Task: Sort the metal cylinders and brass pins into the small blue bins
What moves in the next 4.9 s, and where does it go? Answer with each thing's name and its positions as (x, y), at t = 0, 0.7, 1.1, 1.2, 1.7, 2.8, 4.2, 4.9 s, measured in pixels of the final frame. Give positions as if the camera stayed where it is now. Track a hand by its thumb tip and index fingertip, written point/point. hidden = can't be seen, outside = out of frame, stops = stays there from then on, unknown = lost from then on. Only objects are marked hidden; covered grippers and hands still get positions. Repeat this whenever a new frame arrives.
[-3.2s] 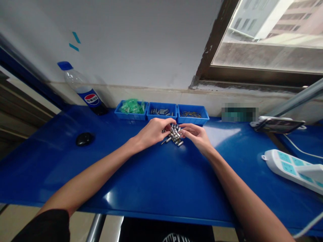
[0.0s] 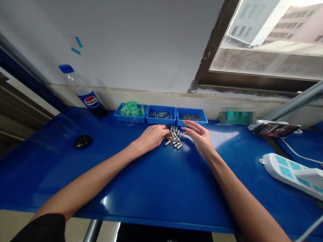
small brass pin: hidden hidden hidden hidden hidden hidden (172, 127) (181, 132)
left hand: (165, 135)/(166, 138) (175, 133)/(174, 133) (175, 135)/(173, 137) (173, 133)/(171, 133) (164, 135)/(168, 136) (178, 133)/(176, 129) (171, 129)/(173, 127) (167, 138)/(170, 133)
right hand: (186, 129)/(186, 122) (179, 135)/(177, 131) (178, 135)/(177, 132) (180, 133)/(180, 129) (182, 131)/(182, 123) (179, 135)/(177, 131) (181, 132)/(179, 127) (180, 133)/(180, 131)

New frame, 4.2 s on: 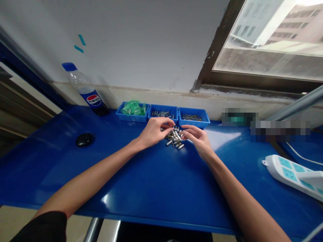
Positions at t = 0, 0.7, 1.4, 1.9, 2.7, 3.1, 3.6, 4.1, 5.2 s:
small brass pin: (174, 126) (183, 132) hidden hidden hidden hidden hidden hidden hidden
left hand: (173, 129)/(175, 127) (168, 137)/(171, 133) (166, 132)/(170, 132) (176, 135)/(180, 127) (167, 135)/(171, 136) (167, 132)/(172, 132) (178, 133)/(177, 130) (177, 133)/(176, 132) (167, 134)/(170, 133)
right hand: (183, 132)/(181, 127) (182, 133)/(182, 131) (186, 130)/(186, 125) (181, 135)/(179, 133) (188, 129)/(187, 121) (187, 129)/(185, 125) (182, 133)/(179, 129) (181, 134)/(180, 133) (185, 131)/(183, 126)

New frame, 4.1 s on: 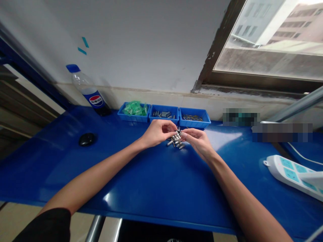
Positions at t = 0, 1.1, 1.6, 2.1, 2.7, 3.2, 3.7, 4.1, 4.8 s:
left hand: (177, 133)/(177, 132) (167, 134)/(171, 133) (176, 137)/(177, 134) (170, 137)/(175, 135) (171, 134)/(175, 134) (175, 134)/(178, 130) (166, 141)/(173, 136) (165, 138)/(174, 135) (179, 136)/(176, 134)
right hand: (182, 134)/(181, 133) (186, 131)/(184, 126) (180, 137)/(178, 133) (190, 128)/(188, 121) (188, 129)/(185, 125) (182, 135)/(180, 133) (188, 129)/(187, 122) (187, 129)/(185, 126) (182, 136)/(180, 133)

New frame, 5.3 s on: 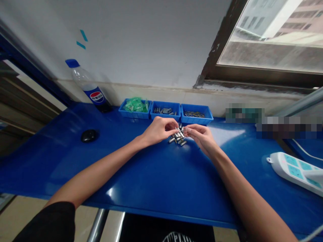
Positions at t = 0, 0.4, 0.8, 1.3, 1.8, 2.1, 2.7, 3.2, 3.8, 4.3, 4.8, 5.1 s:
small brass pin: (184, 129) (202, 144) (195, 140) (187, 128) hidden hidden hidden hidden hidden hidden hidden hidden
left hand: (179, 131)/(179, 130) (176, 131)/(177, 131) (176, 133)/(178, 132) (181, 134)/(181, 133) (179, 132)/(179, 135) (177, 131)/(177, 130) (175, 131)/(175, 132) (175, 131)/(176, 132) (179, 133)/(180, 132) (177, 131)/(178, 131) (171, 137)/(175, 135) (170, 133)/(175, 131)
right hand: (186, 129)/(185, 129) (196, 125)/(197, 126) (196, 142)/(196, 140) (187, 129)/(186, 127) (183, 129)/(184, 127) (184, 129)/(183, 126) (187, 132)/(181, 128) (192, 129)/(187, 123) (182, 134)/(186, 127) (187, 128)/(184, 129) (194, 125)/(196, 112) (192, 125)/(192, 117)

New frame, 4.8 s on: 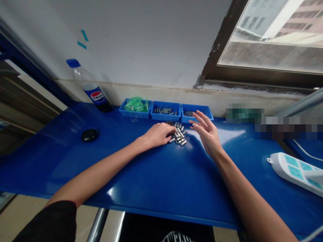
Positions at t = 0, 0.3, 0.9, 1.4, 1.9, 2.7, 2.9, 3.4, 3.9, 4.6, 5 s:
small brass pin: hidden hidden hidden hidden hidden (176, 124) (180, 129) (185, 128) hidden hidden hidden
left hand: (171, 137)/(175, 135) (170, 133)/(175, 131) (179, 131)/(179, 130) (180, 132)/(179, 132) (171, 135)/(174, 134) (175, 127)/(177, 126) (179, 129)/(180, 128) (174, 132)/(175, 132) (167, 135)/(173, 135) (175, 131)/(180, 128) (183, 134)/(179, 133)
right hand: (194, 125)/(196, 112) (192, 125)/(192, 117) (186, 130)/(184, 126) (185, 132)/(183, 130) (196, 123)/(195, 116) (188, 127)/(186, 125) (185, 130)/(182, 125) (187, 127)/(185, 128) (193, 125)/(191, 117) (189, 127)/(186, 123) (185, 132)/(183, 129)

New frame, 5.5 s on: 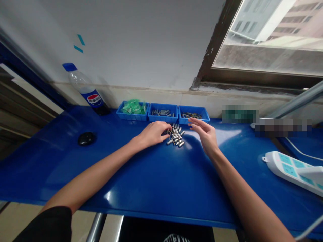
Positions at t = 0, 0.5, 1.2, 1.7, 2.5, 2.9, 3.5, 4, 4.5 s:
small brass pin: hidden hidden hidden hidden hidden (172, 120) (178, 129) hidden hidden
left hand: (169, 135)/(172, 132) (167, 133)/(174, 133) (178, 132)/(178, 130) (168, 134)/(172, 131) (165, 128)/(170, 127) (172, 124)/(174, 120) (178, 130)/(176, 126) (168, 134)/(171, 129) (166, 130)/(171, 128)
right hand: (191, 125)/(190, 119) (189, 126)/(187, 123) (182, 132)/(180, 130) (185, 130)/(186, 118) (187, 128)/(186, 122) (185, 129)/(184, 123) (182, 133)/(180, 130) (186, 130)/(187, 116) (184, 130)/(182, 123)

